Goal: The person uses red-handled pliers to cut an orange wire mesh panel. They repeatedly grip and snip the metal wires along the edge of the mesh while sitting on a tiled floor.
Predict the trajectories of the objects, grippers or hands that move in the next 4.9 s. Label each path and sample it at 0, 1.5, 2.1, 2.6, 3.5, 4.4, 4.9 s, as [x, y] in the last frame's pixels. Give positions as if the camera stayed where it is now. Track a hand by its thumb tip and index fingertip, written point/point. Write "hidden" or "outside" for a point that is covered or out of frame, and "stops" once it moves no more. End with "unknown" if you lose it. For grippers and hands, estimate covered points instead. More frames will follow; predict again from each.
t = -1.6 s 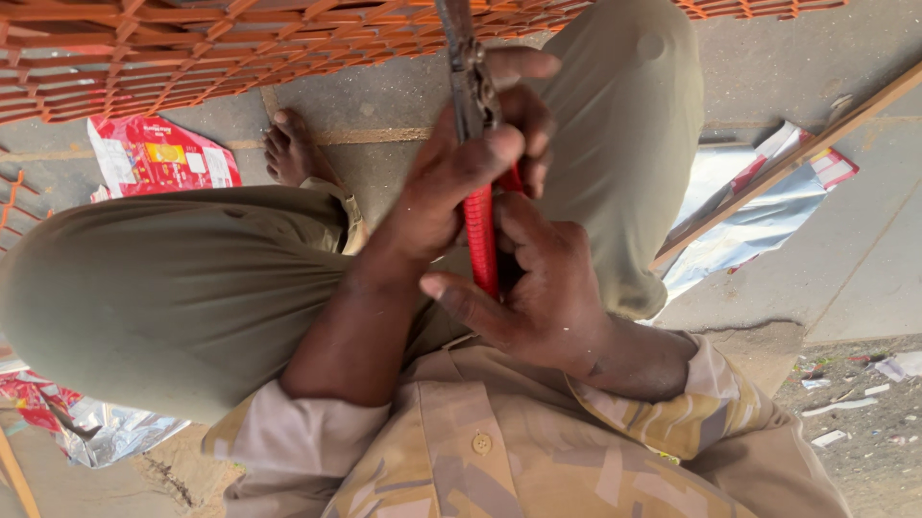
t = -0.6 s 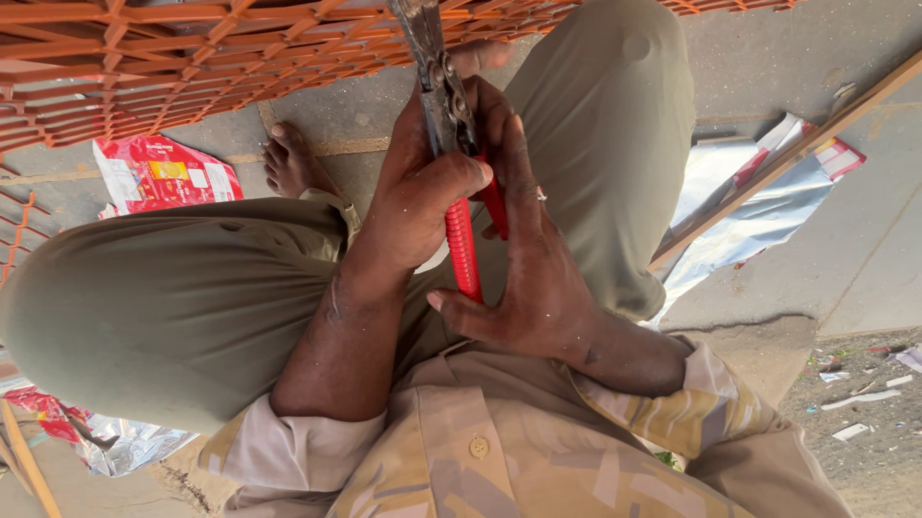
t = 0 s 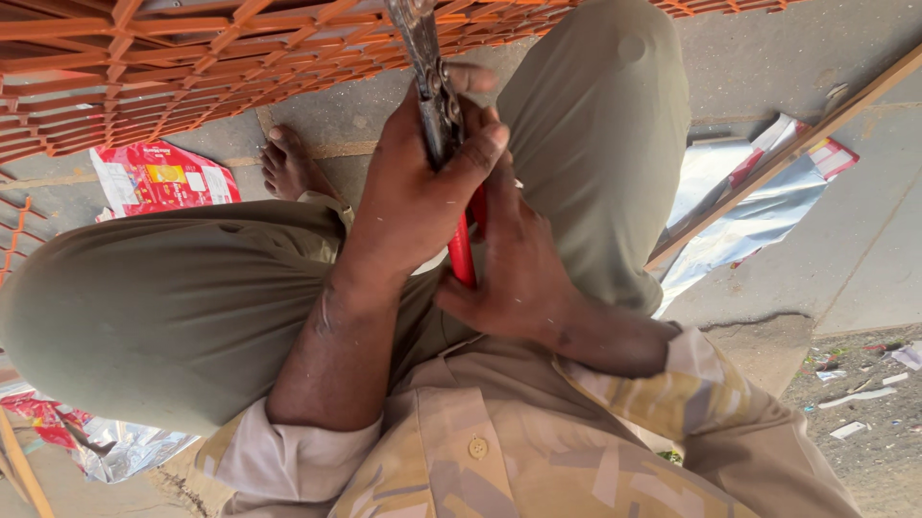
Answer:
red-handled pliers: [445, 132] [472, 174] [484, 143] [494, 137] [493, 134] [473, 168] [482, 150]
left hand: [502, 138]/[487, 80] [431, 147]/[498, 154] [452, 149]/[486, 177] [452, 136]/[488, 161] [453, 133]/[487, 161] [515, 171]/[486, 136] [460, 120]/[495, 133]
right hand: [443, 277]/[500, 129] [492, 314]/[499, 225] [528, 258]/[509, 209] [531, 241]/[506, 194] [526, 245]/[504, 192] [501, 253]/[488, 183] [475, 268]/[496, 194]

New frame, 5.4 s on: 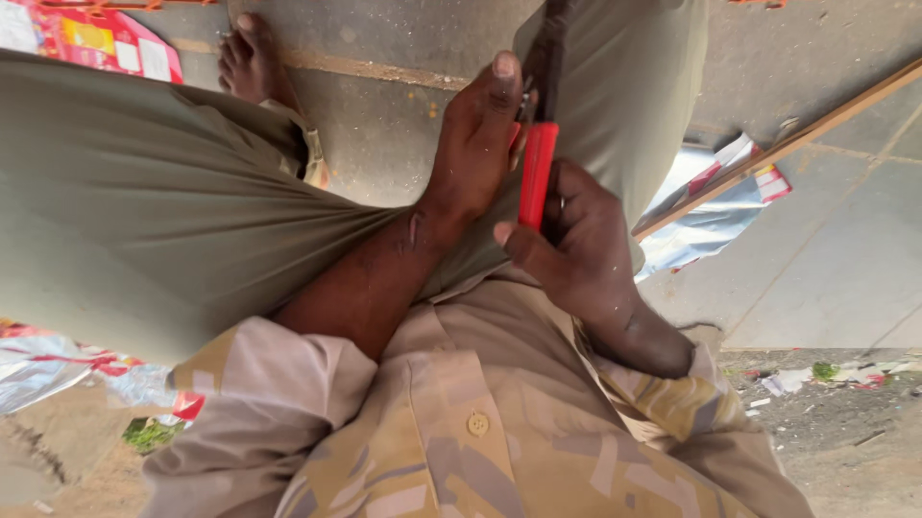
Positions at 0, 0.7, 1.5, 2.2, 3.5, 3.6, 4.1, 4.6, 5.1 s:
red-handled pliers: [542, 104] [518, 99] [495, 92] [496, 97] [491, 101] [491, 99] [495, 90] [490, 98] [518, 95]
left hand: [510, 77]/[531, 119] [539, 87]/[547, 45] [518, 60]/[521, 22] [507, 90]/[524, 27] [516, 68]/[518, 61] [517, 66]/[519, 55] [549, 61]/[516, 56] [428, 41]/[491, 79] [496, 122]/[500, 152]
right hand: [505, 233]/[517, 200] [498, 213]/[525, 189] [440, 231]/[531, 140] [443, 227]/[534, 102] [445, 233]/[546, 98] [452, 235]/[543, 96] [473, 204]/[538, 125] [490, 212]/[494, 109] [546, 205]/[535, 128]

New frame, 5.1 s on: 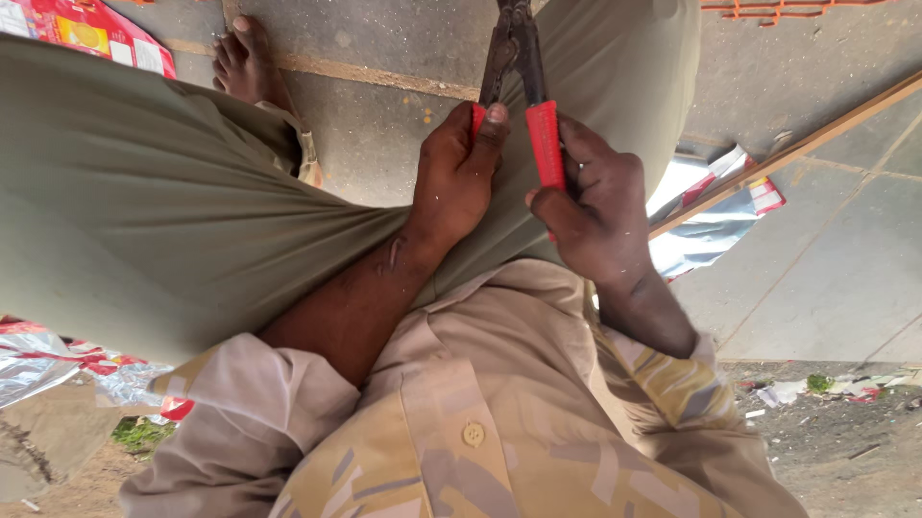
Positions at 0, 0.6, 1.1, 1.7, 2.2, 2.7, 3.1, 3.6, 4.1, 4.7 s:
red-handled pliers: [520, 83] [503, 82] [505, 86] [502, 87] [494, 88] [509, 89] [520, 87] [539, 110] [536, 79] [538, 95]
left hand: [496, 110]/[498, 142] [487, 99]/[490, 134] [482, 93]/[488, 132] [500, 95]/[486, 124] [496, 100]/[499, 109] [553, 142]/[510, 113] [509, 93]/[527, 92] [523, 96]/[543, 107] [517, 91]/[537, 120] [511, 74]/[549, 114]
right hand: [542, 195]/[536, 117] [534, 184]/[519, 106] [520, 179]/[510, 109] [526, 179]/[512, 103] [495, 171]/[505, 74] [511, 169]/[508, 128] [514, 160]/[506, 150] [522, 221]/[524, 191] [532, 210]/[546, 188] [512, 195]/[533, 167]

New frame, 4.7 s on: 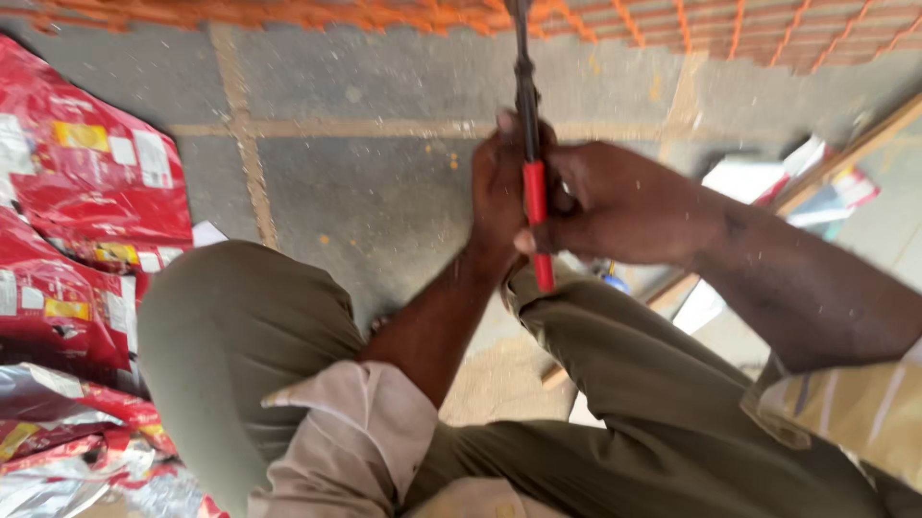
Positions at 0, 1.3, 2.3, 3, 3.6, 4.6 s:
red-handled pliers: [530, 137] [498, 111] [492, 107] [496, 102] [500, 99] [480, 95]
left hand: [501, 118]/[544, 148] [523, 111]/[518, 47] [514, 112]/[512, 95] [510, 120]/[505, 52] [509, 115]/[497, 28] [518, 81]/[507, 64]
right hand: [518, 241]/[535, 208] [508, 157]/[497, 145] [507, 153]/[488, 160] [508, 143]/[497, 153] [515, 135]/[500, 145] [450, 233]/[492, 130]

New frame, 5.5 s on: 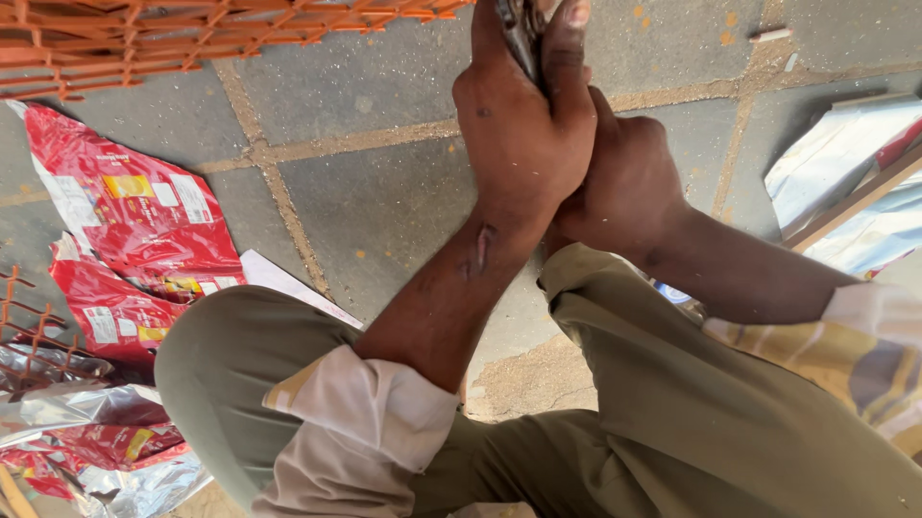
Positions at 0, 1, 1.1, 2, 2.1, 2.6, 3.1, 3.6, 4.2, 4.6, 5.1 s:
red-handled pliers: [524, 50] [540, 101] [549, 106] [550, 98] [549, 98] [546, 99] [539, 97] [553, 100] [548, 104] [540, 108] [550, 113]
left hand: [577, 27]/[537, 3] [497, 102]/[537, 130] [503, 113]/[533, 143] [522, 110]/[533, 134] [522, 111]/[535, 136] [519, 112]/[533, 131] [514, 107]/[528, 130] [517, 99]/[532, 79] [604, 90]/[533, 70] [575, 100]/[542, 86] [503, 130]/[554, 160]
right hand: [541, 188]/[552, 115] [576, 218]/[581, 76] [575, 230]/[575, 90] [591, 204]/[579, 77] [593, 204]/[578, 79] [588, 204]/[579, 80] [573, 208]/[572, 75] [531, 220]/[534, 69] [534, 214]/[513, 158] [535, 194]/[543, 165] [550, 180]/[574, 144]

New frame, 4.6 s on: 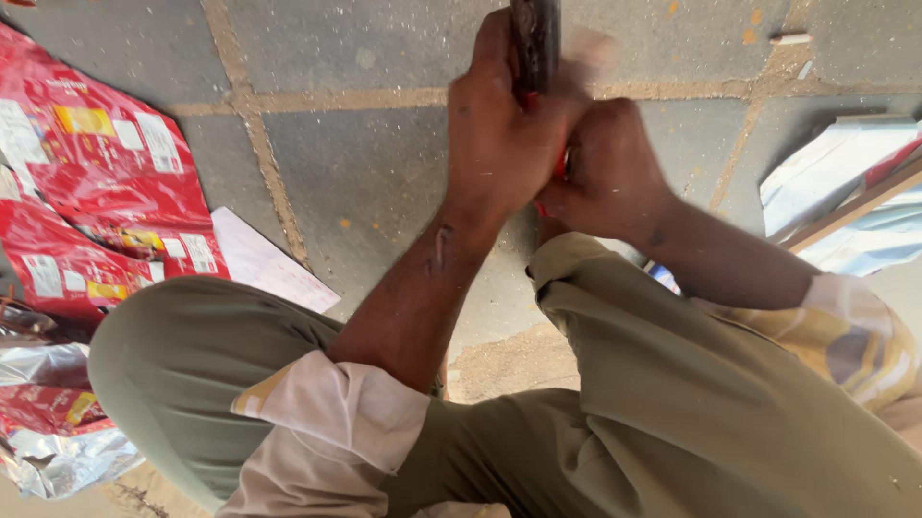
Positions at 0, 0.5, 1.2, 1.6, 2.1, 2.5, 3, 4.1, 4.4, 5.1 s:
red-handled pliers: [537, 75] [548, 81] [531, 95] [532, 89] [526, 87] [530, 89] [523, 90] [563, 83] [554, 93] [541, 99]
left hand: [577, 64]/[541, 52] [498, 96]/[547, 133] [489, 118]/[511, 152] [490, 102]/[521, 120] [487, 96]/[521, 116] [484, 93]/[525, 120] [462, 117]/[529, 105] [511, 98]/[563, 114] [500, 94]/[575, 122] [478, 86]/[574, 107]
right hand: [526, 168]/[537, 137] [544, 151]/[571, 114] [570, 169]/[546, 136] [571, 153]/[544, 123] [529, 148]/[513, 96] [510, 152]/[473, 98] [501, 131]/[485, 122] [545, 165]/[530, 118] [535, 165]/[527, 113] [501, 172]/[527, 107]

